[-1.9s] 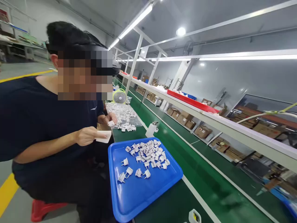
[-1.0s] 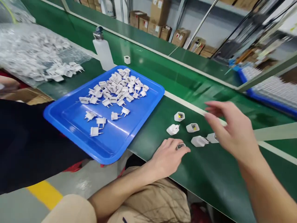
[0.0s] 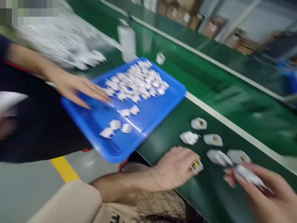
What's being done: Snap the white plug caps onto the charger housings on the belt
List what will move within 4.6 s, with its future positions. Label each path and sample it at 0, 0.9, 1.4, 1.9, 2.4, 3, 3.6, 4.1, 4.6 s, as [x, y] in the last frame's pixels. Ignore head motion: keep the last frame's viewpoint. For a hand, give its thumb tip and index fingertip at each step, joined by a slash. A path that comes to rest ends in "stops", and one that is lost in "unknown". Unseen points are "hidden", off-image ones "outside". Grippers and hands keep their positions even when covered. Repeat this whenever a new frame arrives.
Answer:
white charger housing: [197, 165] [196, 169] [195, 167] [203, 162] [233, 185] outside stops
white plug cap: [248, 176] [203, 170] [198, 170] [208, 164] [238, 189] outside stops
capped white charger: [189, 138] [189, 138] [189, 138] [189, 138] [223, 172] [291, 220] stops
capped white charger: [218, 157] [218, 157] [218, 157] [218, 157] [233, 176] outside stops
white charger housing: [199, 124] [199, 124] [199, 124] [199, 124] [199, 124] [199, 124] [192, 146] [195, 150] [195, 150]
white charger housing: [213, 140] [213, 140] [213, 140] [213, 140] [213, 140] [213, 140] [204, 156] stops
white charger housing: [239, 157] [239, 157] [239, 157] [239, 157] [239, 157] [239, 157] [210, 166] [212, 168] [212, 168]
white charger housing: [161, 59] [161, 59] [161, 59] [161, 59] [161, 59] [161, 59] [161, 59] [212, 96] [211, 143]
white plug cap: [126, 128] [126, 128] [126, 128] [126, 128] [126, 128] [126, 128] [126, 128] [131, 129] [136, 128]
left hand: [203, 175]/[199, 166] [200, 173]/[198, 166] [196, 170]/[200, 166] [197, 164]/[205, 137] [217, 184]/[246, 175] [236, 166]/[245, 147] [194, 160]/[207, 143] [130, 134]/[137, 120] [140, 132]/[144, 124]
right hand: [230, 172]/[229, 159] [203, 173]/[203, 169] [205, 173]/[201, 176] [234, 176]/[247, 155] [230, 188]/[236, 167] outside [204, 174]/[209, 139] [205, 87]/[211, 90] [230, 148]/[226, 128]

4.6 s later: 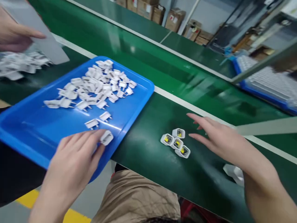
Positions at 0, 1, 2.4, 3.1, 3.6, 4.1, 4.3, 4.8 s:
white charger housing: [183, 152] [183, 152] [183, 152] [183, 152] [183, 152] [188, 155] [191, 153] [191, 153]
white charger housing: [179, 133] [184, 134] [181, 133] [198, 135] [212, 136] stops
white plug cap: [107, 138] [196, 132] [186, 132] [205, 134] [220, 135] stops
white plug cap: [90, 142] [90, 142] [90, 142] [115, 134] [140, 157] [219, 141] [208, 153] [191, 155]
left hand: [106, 144]/[112, 132] [187, 134]/[187, 132] [186, 133]/[187, 133] [122, 143]/[124, 135] [155, 159]/[149, 144] [188, 155]/[192, 146] [194, 155]/[191, 146] [197, 152]/[193, 147]
right hand: [192, 134]/[188, 117] [202, 132]/[200, 126] [191, 130]/[190, 129] unknown

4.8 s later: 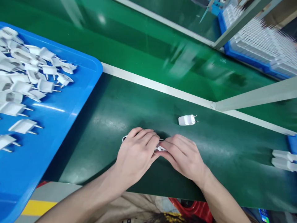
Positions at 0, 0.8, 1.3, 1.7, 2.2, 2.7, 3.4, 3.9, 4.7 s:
white charger housing: [158, 147] [160, 147] [160, 147] [162, 147] [160, 150] [163, 149] [161, 149] [161, 143] [145, 144]
white plug cap: [161, 148] [163, 146] [164, 145] [173, 143] [163, 149] [164, 147] [163, 149] [164, 142] [151, 143]
left hand: [162, 147]/[158, 141] [162, 147]/[156, 144] [162, 147]/[154, 147] [160, 148]/[156, 146] [159, 146]/[156, 147] [160, 146]/[157, 146] [158, 146]/[156, 146] [160, 152]/[154, 146] [143, 148]/[142, 142]
right hand: [159, 151]/[160, 145] [158, 149]/[160, 147] [158, 149]/[160, 147] [172, 149]/[170, 145] [164, 153]/[159, 148] [169, 151]/[162, 151] [170, 150]/[163, 155] [165, 152]/[165, 153] [145, 148]/[144, 145]

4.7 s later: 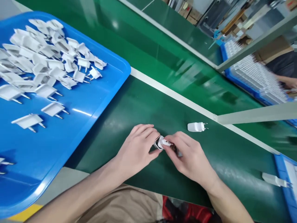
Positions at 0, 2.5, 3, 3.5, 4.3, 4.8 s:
white charger housing: [145, 136] [145, 136] [145, 136] [146, 140] [147, 141] [148, 143]
white charger housing: [158, 143] hidden [211, 145] stops
white plug cap: [165, 143] hidden [220, 147] stops
white plug cap: [28, 121] [28, 122] [167, 145] [147, 140] [146, 134] [149, 135]
left hand: [159, 145]/[159, 140] [44, 128]/[47, 120] [150, 151]/[149, 128] [146, 141]/[148, 135] [149, 141]/[152, 133] [149, 140]/[152, 132]

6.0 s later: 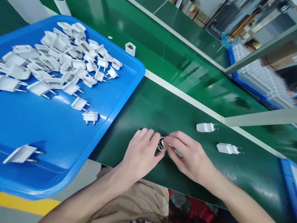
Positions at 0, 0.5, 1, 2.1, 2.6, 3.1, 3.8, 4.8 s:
white charger housing: [161, 145] [165, 151] [167, 156] [228, 149] [228, 149] [228, 149] [228, 149] hidden
white charger housing: [188, 150] [188, 150] [188, 150] [188, 150] [180, 146] [178, 143] stops
white plug cap: [165, 142] [168, 148] [169, 151] [235, 151] [235, 151] [235, 151] [235, 151] hidden
white plug cap: [90, 116] [90, 116] [90, 116] [90, 116] [92, 116] [239, 163] [208, 146] [157, 127]
white charger housing: [130, 49] [130, 49] [130, 49] [130, 49] [130, 49] [130, 49] [174, 118] [154, 130]
left hand: [159, 144]/[156, 146] [165, 148]/[163, 137] [164, 145]/[162, 138] [57, 138]/[64, 122] [93, 115]/[93, 114] [246, 160]/[253, 148] [176, 118]/[173, 105] [158, 130]/[155, 121]

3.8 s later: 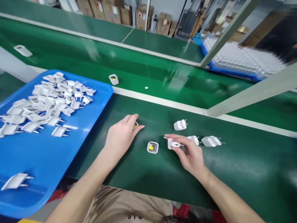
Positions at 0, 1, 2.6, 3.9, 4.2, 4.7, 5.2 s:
white plug cap: [174, 144] [131, 137] [240, 156] stops
white charger housing: [135, 125] [139, 141] [231, 154] stops
white charger housing: [114, 79] [114, 79] [114, 79] [114, 79] [148, 120] [149, 122] [151, 123]
white plug cap: [15, 181] [15, 181] [15, 181] [127, 152] [157, 111] [152, 120] [152, 120]
left hand: [143, 124]/[139, 113] [128, 138]/[124, 131] [112, 160]/[112, 142] [127, 153]/[124, 139] [149, 122]/[150, 110] [154, 125]/[148, 121] [155, 126]/[146, 122]
right hand: [174, 145]/[172, 141] [125, 137]/[120, 135] unknown

